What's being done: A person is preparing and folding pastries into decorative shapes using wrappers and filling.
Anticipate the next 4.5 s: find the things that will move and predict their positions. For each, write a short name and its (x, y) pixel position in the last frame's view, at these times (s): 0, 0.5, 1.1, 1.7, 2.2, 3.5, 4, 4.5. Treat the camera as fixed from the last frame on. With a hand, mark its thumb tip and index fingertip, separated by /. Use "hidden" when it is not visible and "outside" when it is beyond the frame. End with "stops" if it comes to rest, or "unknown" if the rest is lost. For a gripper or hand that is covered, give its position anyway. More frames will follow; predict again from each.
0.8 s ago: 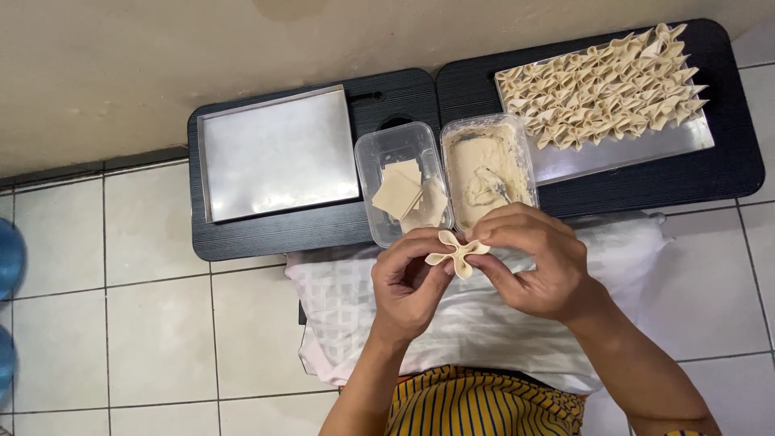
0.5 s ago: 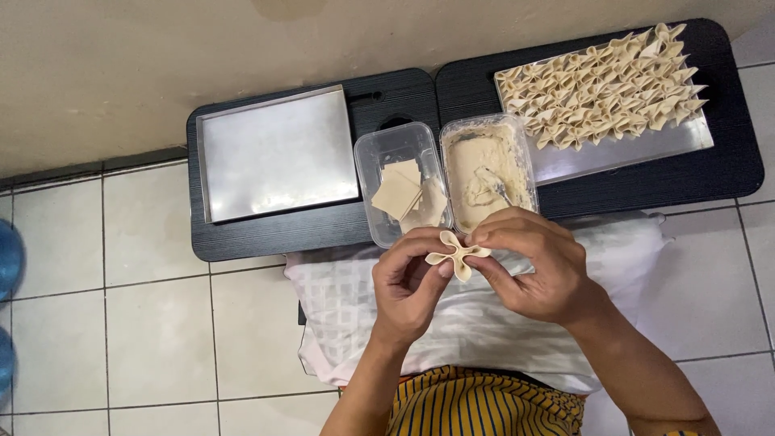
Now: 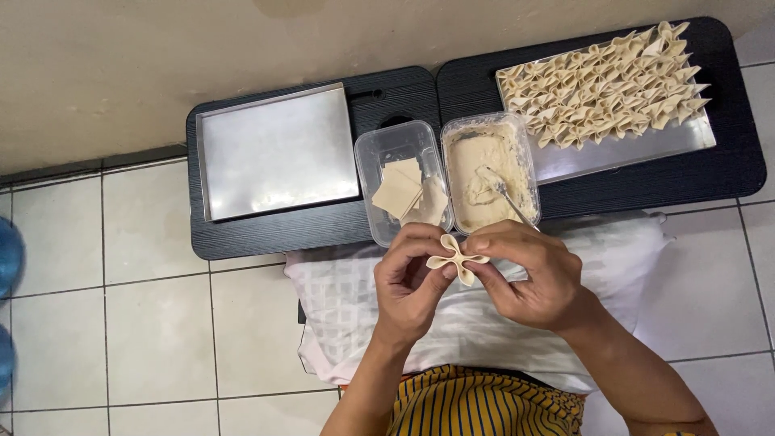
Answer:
flower-shaped folded pastry: (458, 259) (457, 265) (460, 274) (465, 273) (464, 276) (465, 274) (465, 267) (472, 253)
left hand: (459, 266)/(453, 257) (458, 273)/(448, 262) (463, 278)/(453, 269) (469, 278)/(458, 258) (466, 280)/(458, 264) (468, 277)/(458, 272) (463, 269)/(460, 262) (459, 255)/(440, 251)
right hand: (466, 256)/(474, 244) (466, 262)/(474, 246) (469, 267)/(480, 253) (472, 264)/(485, 253) (473, 267)/(488, 256) (474, 268)/(490, 253) (477, 273)/(485, 252) (489, 248)/(473, 228)

